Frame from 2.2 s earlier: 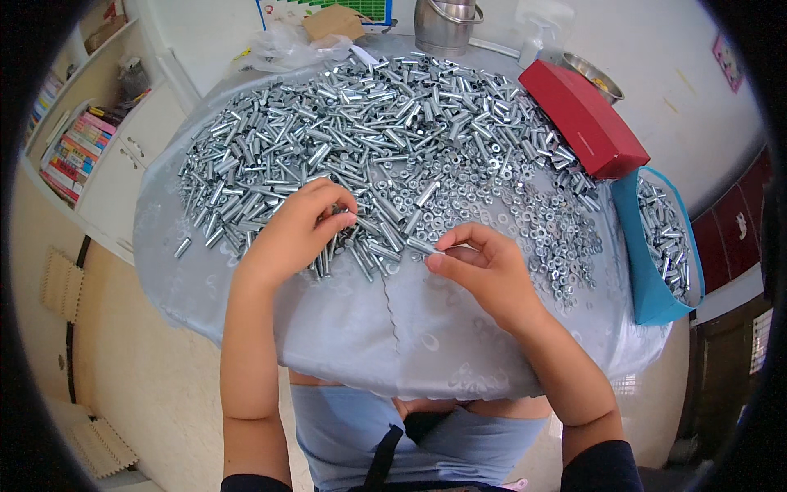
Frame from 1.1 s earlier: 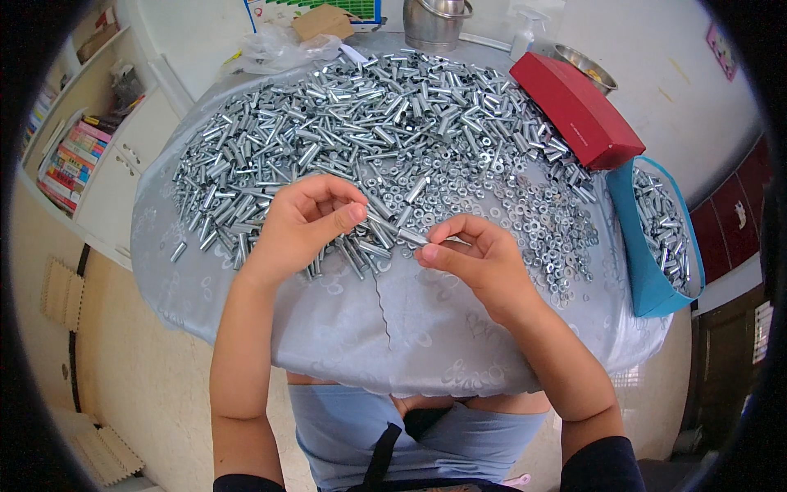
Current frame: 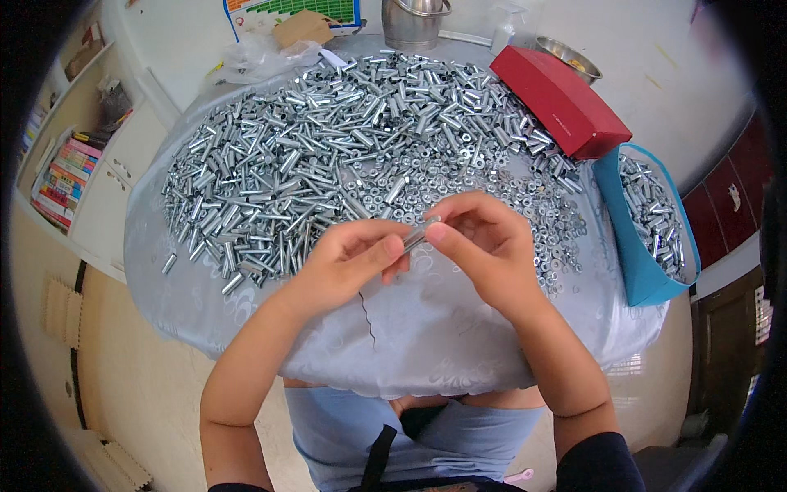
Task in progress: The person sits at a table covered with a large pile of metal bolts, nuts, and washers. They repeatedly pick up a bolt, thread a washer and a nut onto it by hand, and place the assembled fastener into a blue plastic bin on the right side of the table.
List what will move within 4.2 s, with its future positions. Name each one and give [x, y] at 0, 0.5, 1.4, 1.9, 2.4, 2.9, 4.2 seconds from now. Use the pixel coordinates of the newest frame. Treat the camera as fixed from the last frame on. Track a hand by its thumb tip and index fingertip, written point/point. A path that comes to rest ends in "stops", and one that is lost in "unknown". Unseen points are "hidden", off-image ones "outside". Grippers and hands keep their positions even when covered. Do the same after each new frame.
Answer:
metal sleeve tube: [412, 239] [428, 233] [444, 242] [450, 245] [463, 263] [477, 284] [449, 264]
threaded steel bolt: [427, 225] [437, 224] [459, 232] [465, 238] [478, 259] [490, 281] [467, 260]
flat metal washer: hidden hidden hidden [513, 237] [503, 268] [500, 278] [461, 262]
left hand: [401, 237]/[414, 246] [408, 191]/[409, 257] [434, 210]/[418, 270] [439, 214]/[422, 272] [460, 241]/[441, 293] [481, 270]/[453, 304] [442, 230]/[428, 285]
right hand: [432, 231]/[432, 216] [488, 228]/[485, 201] [524, 255]/[518, 246] [522, 242]/[523, 237] [506, 274]/[508, 264] [501, 286]/[505, 267] [519, 276]/[517, 264]

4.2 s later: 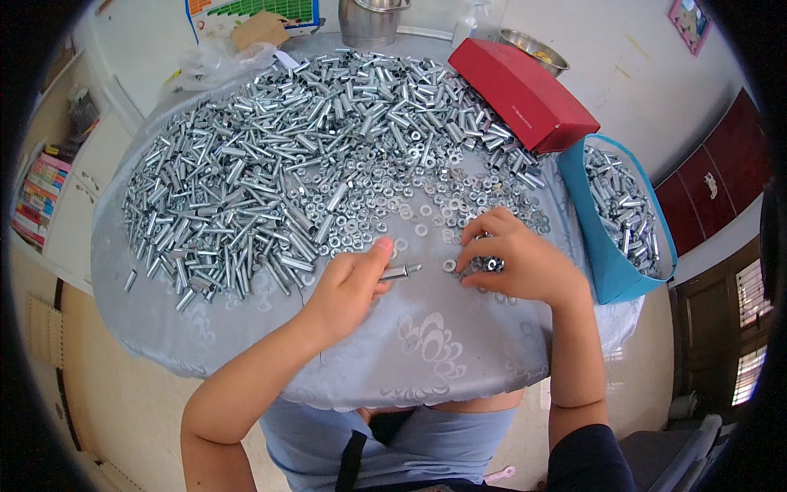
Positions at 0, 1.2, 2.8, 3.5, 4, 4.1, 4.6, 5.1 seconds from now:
metal sleeve tube: [393, 273] [403, 279] stops
threaded steel bolt: [413, 268] [419, 276] [420, 272] [423, 274] [424, 274] [422, 273] [424, 282] [422, 276]
flat metal washer: [407, 271] [416, 278] [412, 275] [415, 277] [415, 276] [415, 275] [419, 283] [416, 277]
small spring washer: [460, 274] [423, 275] stops
steel hex nut: hidden hidden [458, 258] [435, 271] [436, 272] [434, 275] stops
left hand: [384, 239]/[373, 296] [395, 249]/[383, 303] [393, 241]/[371, 300] [396, 245]/[378, 302] [396, 244]/[382, 302] [396, 246]/[383, 302] [395, 248]/[387, 305] [393, 246]/[379, 301]
right hand: [474, 281]/[470, 269] [432, 281]/[428, 267] [476, 269]/[463, 253] [444, 281]/[444, 267] [437, 287]/[432, 258] [435, 289]/[429, 261] [427, 295]/[434, 270] [430, 293]/[431, 266]

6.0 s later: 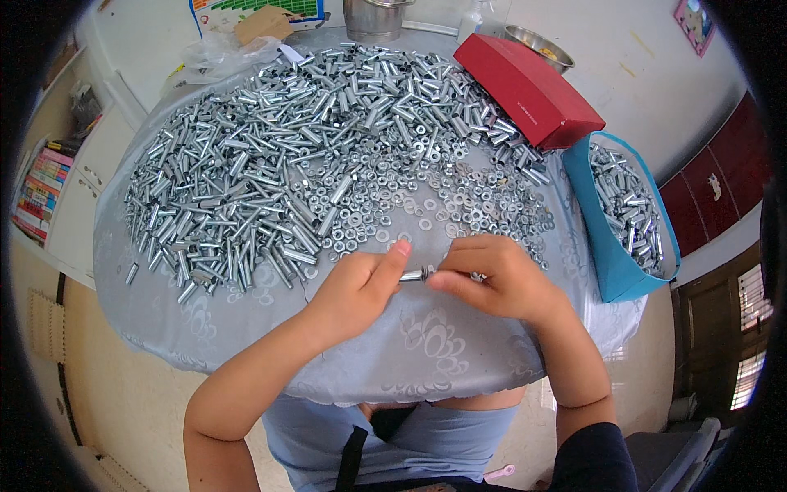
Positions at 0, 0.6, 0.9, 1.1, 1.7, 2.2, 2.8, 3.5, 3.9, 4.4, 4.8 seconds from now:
metal sleeve tube: [411, 276] [413, 277] [416, 281] [412, 279] [413, 285] [416, 285] [416, 282] [421, 278] [439, 235] hidden hidden
threaded steel bolt: [425, 273] [429, 274] [430, 276] [431, 276] [433, 282] [434, 286] [438, 284] [443, 281] [453, 235] hidden hidden
left hand: [403, 244]/[384, 297] [406, 246]/[386, 299] [410, 249]/[387, 300] [406, 248]/[385, 301] [411, 254]/[388, 302] [413, 260]/[384, 301] [414, 252]/[393, 297] [412, 256]/[393, 291] [411, 260]/[394, 284] [401, 251]/[391, 286] [295, 155]/[309, 186]
right hand: [439, 296]/[437, 270] [435, 293]/[437, 270] [436, 291]/[437, 267] [431, 288]/[434, 272] [425, 307]/[437, 289] [426, 303]/[440, 284] [426, 300]/[441, 290] [426, 297]/[440, 282] [470, 226]/[472, 260] [608, 154]/[588, 156] [438, 213]/[441, 210]

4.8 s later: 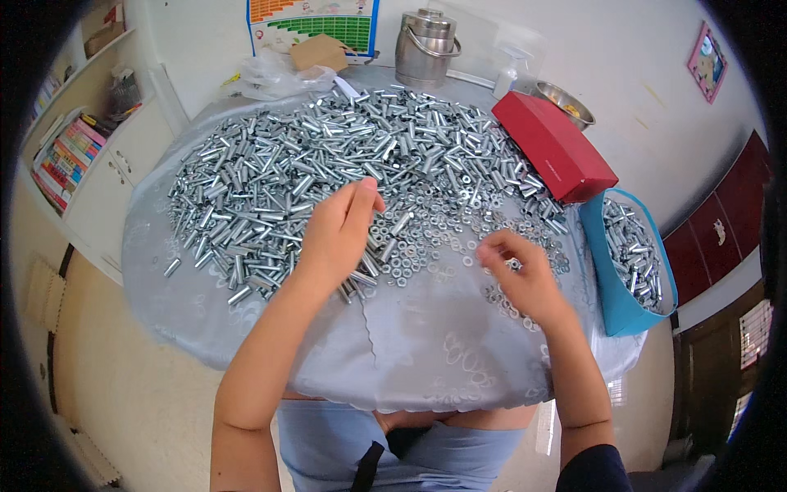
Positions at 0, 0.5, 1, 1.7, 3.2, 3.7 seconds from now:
metal sleeve tube: hidden [365, 281] [376, 303] [410, 300] [413, 288] [434, 275]
threaded steel bolt: hidden hidden [352, 280] [367, 285] [395, 274] [451, 277]
left hand: [374, 189]/[377, 217] [329, 245]/[332, 237] [341, 286]/[347, 269] [352, 287]/[351, 279] [390, 262]/[386, 251] [422, 252]/[436, 267]
right hand: [483, 252]/[485, 250] [392, 305]/[369, 290] [396, 316]/[394, 305] [411, 299]/[406, 272] [405, 294]/[413, 276] [420, 281]/[428, 240]

